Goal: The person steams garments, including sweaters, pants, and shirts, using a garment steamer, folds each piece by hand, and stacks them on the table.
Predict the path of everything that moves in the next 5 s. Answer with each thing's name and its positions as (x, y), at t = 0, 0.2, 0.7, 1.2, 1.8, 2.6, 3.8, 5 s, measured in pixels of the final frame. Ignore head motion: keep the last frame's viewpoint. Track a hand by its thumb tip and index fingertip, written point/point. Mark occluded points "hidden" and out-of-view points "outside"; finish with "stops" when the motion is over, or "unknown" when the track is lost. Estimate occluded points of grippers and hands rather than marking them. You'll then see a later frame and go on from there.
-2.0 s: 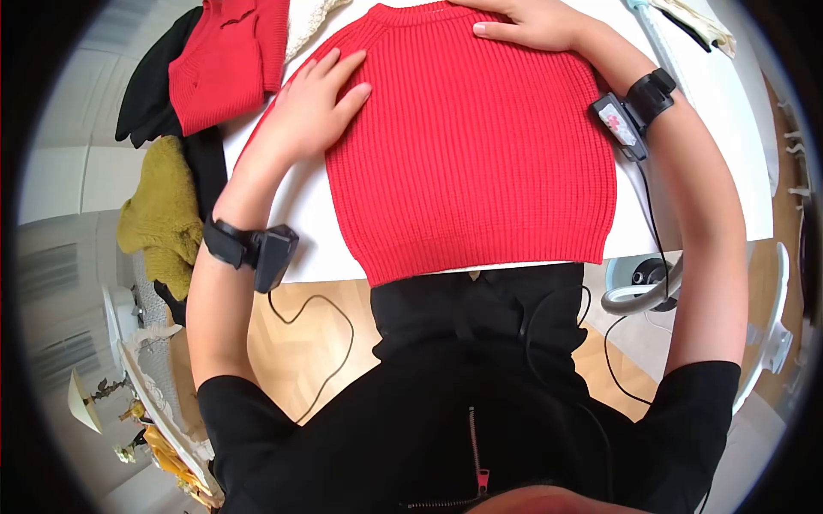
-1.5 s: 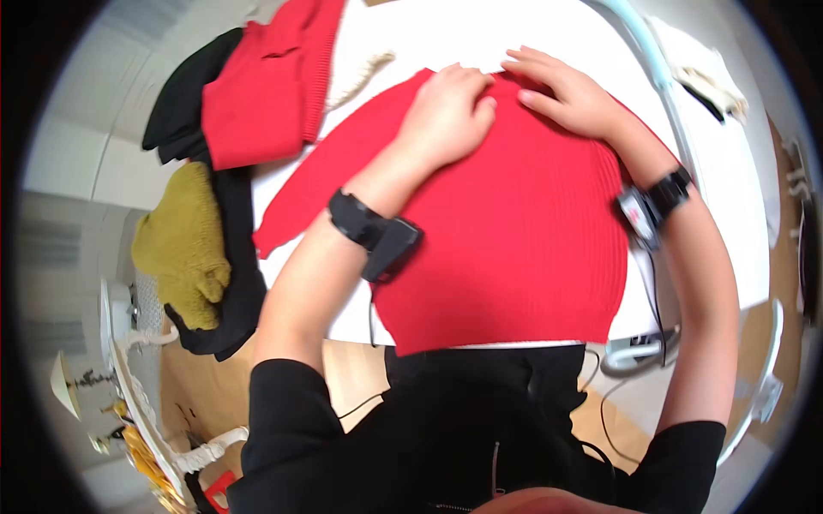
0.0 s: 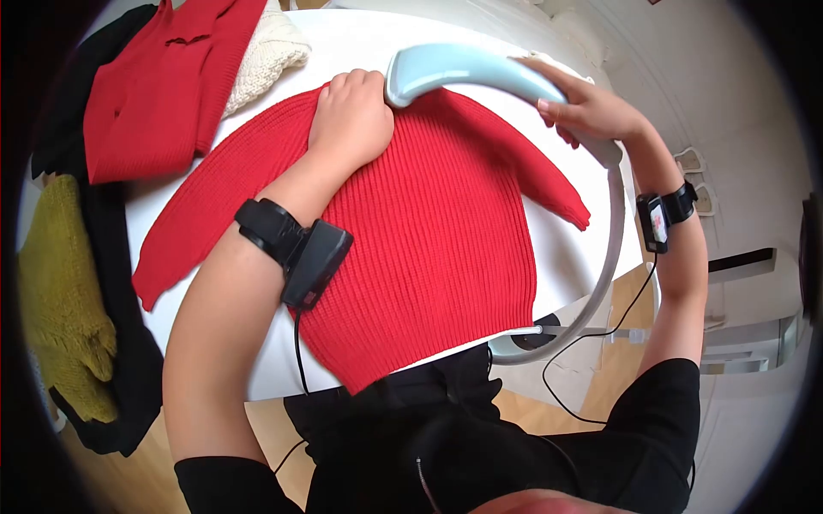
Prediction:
red ribbed sweater: (411, 225) (414, 233) (414, 228) (415, 224) (408, 243) (393, 230) (393, 232) (399, 237)
light blue steamer head with hose: (476, 68) (490, 98) (603, 193) (625, 177) (511, 149) (550, 272) (504, 296) (362, 144)
right hand: (535, 103)/(515, 64) (545, 130)/(525, 95) (637, 233)/(625, 195) (648, 217)/(644, 188) (560, 195)/(545, 154) (610, 328)/(599, 264) (585, 343)/(558, 273) (414, 181)/(381, 118)

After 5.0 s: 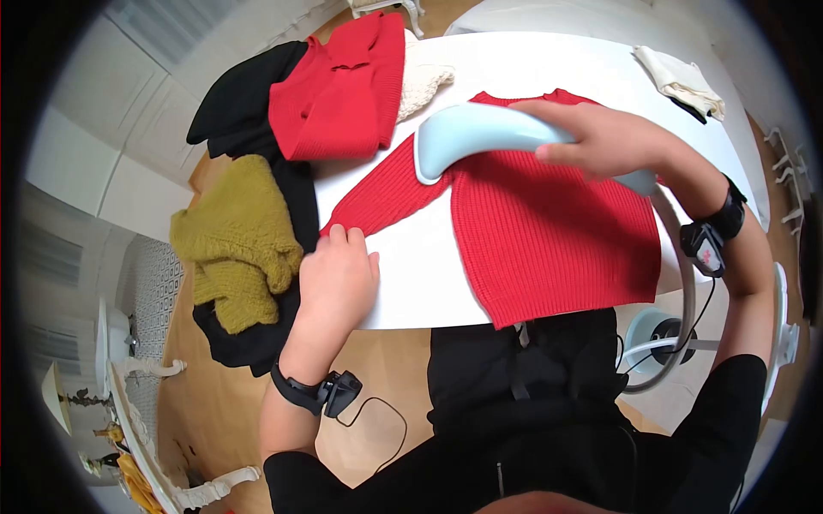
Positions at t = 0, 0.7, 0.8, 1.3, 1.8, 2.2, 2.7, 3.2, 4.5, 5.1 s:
red ribbed sweater: (540, 206) (543, 195) (548, 197) (549, 205) (528, 199) (520, 199) (537, 203) (542, 208) (516, 213) (560, 198)
light blue steamer head with hose: (502, 130) (560, 239) (574, 255) (649, 116) (613, 37) (603, 29) (611, 37) (629, 53) stops
left hand: (372, 255)/(355, 245) (438, 148)/(439, 146) (440, 149)/(441, 146) (450, 155)/(447, 149) (444, 164)/(444, 159) (450, 163)/(444, 147) (447, 164)/(447, 155) (447, 160)/(441, 150) (350, 215)/(335, 201) (508, 109)/(499, 103)
right hand: (541, 153)/(513, 112) (628, 273)/(589, 210) (641, 293)/(602, 231) (706, 189)/(694, 127) (640, 61)/(645, 44) (625, 55)/(635, 45) (634, 76)/(644, 50) (559, 63)/(544, 50) (555, 59)/(543, 68) (553, 65)/(543, 70)

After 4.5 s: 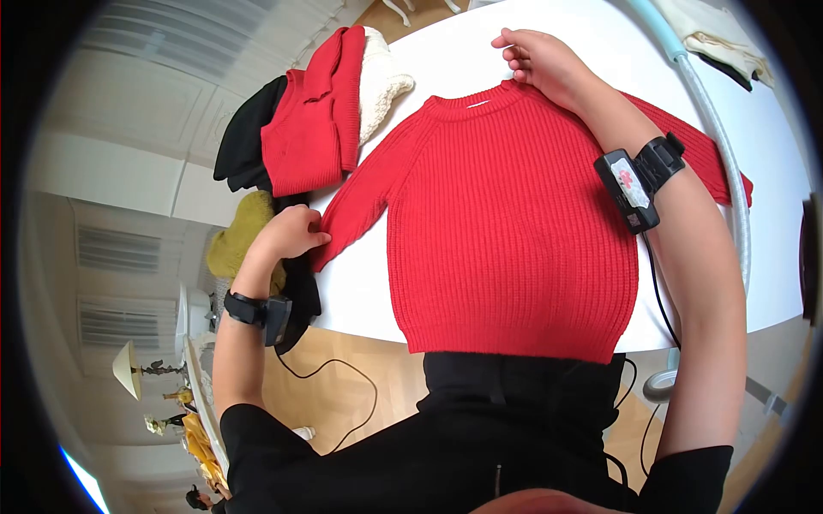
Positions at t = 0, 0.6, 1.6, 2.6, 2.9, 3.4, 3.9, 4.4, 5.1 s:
red ribbed sweater: (504, 218) (502, 218) (494, 218) (548, 208) (497, 222) (478, 228) (490, 225) (485, 233) (475, 248)
left hand: (323, 237)/(315, 225) (415, 127)/(417, 118) (434, 167)/(437, 134) unknown
right hand: (501, 32)/(492, 47) (498, 42)/(491, 51) (501, 53)/(487, 57) (678, 90)/(682, 92) (588, 103)/(582, 87) (518, 201)/(498, 160) (502, 129)/(508, 113) (490, 199)/(475, 144) (607, 358)/(568, 320)

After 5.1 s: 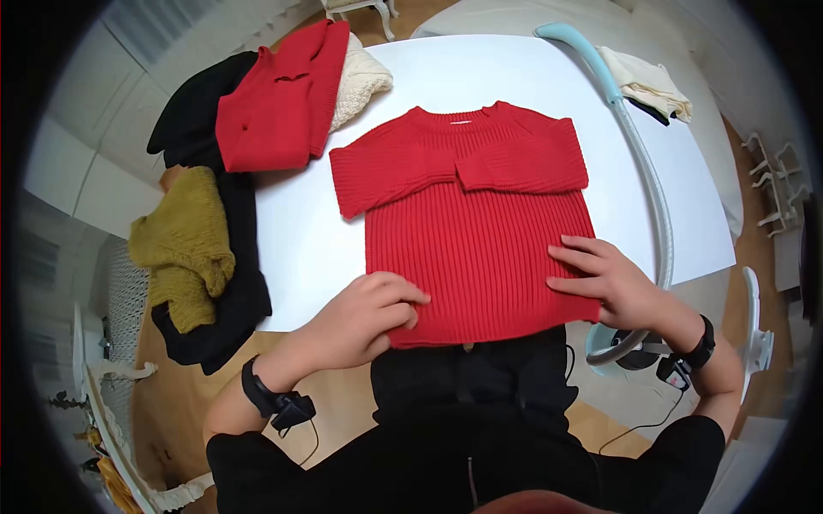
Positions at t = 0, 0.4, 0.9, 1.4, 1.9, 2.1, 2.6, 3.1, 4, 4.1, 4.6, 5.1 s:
red ribbed sweater: (473, 225) (476, 178) (457, 179) (460, 177) (453, 170) (421, 142) (434, 154) (373, 59) (277, 71) stops
left hand: (392, 334)/(410, 316) (385, 166)/(379, 145) (430, 186)/(421, 150) (352, 194)/(340, 199) (425, 106)/(405, 90) (510, 195)/(500, 145) (357, 117)/(369, 146) (339, 134)/(362, 152) (358, 142)/(365, 166) (358, 141)/(362, 164) (365, 135)/(368, 160) (365, 138)/(369, 161)
right hand: (583, 308)/(554, 278) (576, 140)/(561, 139) (487, 178)/(470, 145) (562, 159)/(572, 142) (477, 137)/(468, 137) (481, 105)/(455, 124) (473, 136)/(458, 126) (402, 14)/(389, 23) (326, 50)/(325, 22) (403, 24)/outside (638, 99)/(645, 72) (626, 87)/(635, 80)

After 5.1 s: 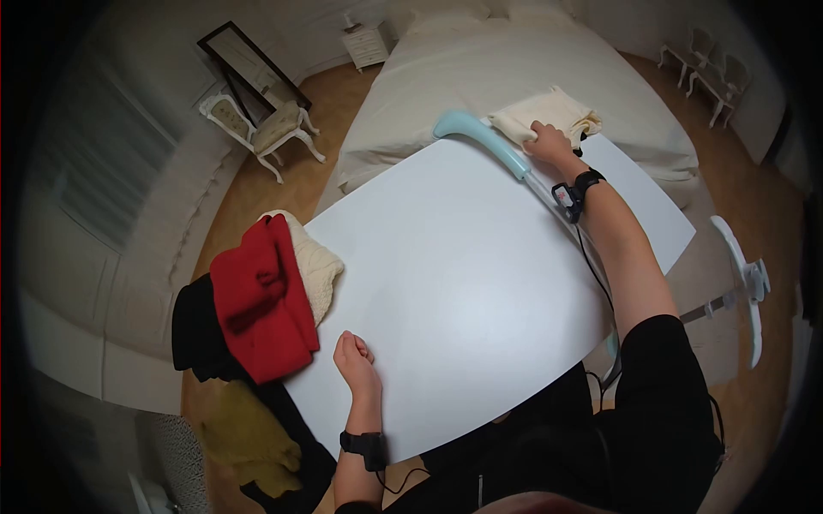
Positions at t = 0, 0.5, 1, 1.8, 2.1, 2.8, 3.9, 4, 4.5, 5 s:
cream sweater with black lettering: (547, 118) (568, 90) (544, 118) (470, 314) (474, 340) (446, 360) (427, 363) (428, 362) (452, 368) (452, 368)
left hand: (345, 332)/(356, 349) (348, 332)/(359, 349) (349, 330)/(368, 341) (418, 356)/(398, 330) (440, 423)/(437, 412) (407, 335)/(398, 313) (463, 417)/(452, 400) (477, 402)/(459, 384) (468, 457)/(477, 439) (325, 393)/(328, 376)
right hand: (529, 145)/(535, 130) (586, 68)/(592, 65) (556, 84)/(553, 68) (536, 315)/(543, 304) (514, 321)/(522, 312) (507, 363)/(478, 339) (445, 306)/(443, 294) (440, 303)/(441, 293) (455, 308)/(437, 293) (496, 326)/(460, 304)

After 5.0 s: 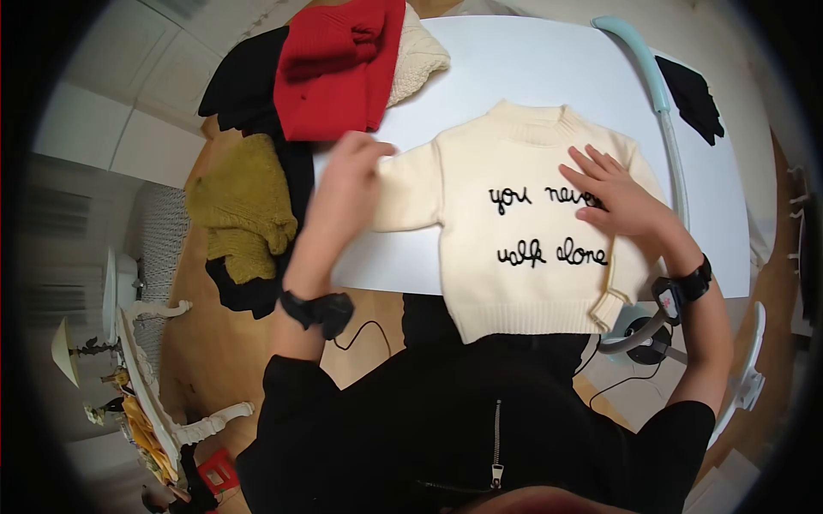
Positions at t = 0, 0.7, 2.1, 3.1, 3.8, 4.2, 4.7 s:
light blue steamer head with hose: (639, 49) (639, 49) (643, 47) (776, 115) (634, 153) (714, 201) (772, 219)
cream sweater with black lettering: (534, 221) (556, 224) (560, 215) (568, 222) (558, 225) (559, 222) (557, 218)
left hand: (372, 173)/(389, 154) (520, 191)/(527, 177) (517, 194)/(530, 156) (542, 191)/(554, 157) (533, 149)/(531, 123) (541, 159)/(536, 121) (542, 156)/(533, 116)
right hand: (584, 213)/(564, 168) (633, 161)/(635, 142) (654, 88)/(671, 88) (766, 149)/(773, 135) (683, 193)/(667, 154) (748, 250)/(736, 215) (781, 267)/(782, 248)

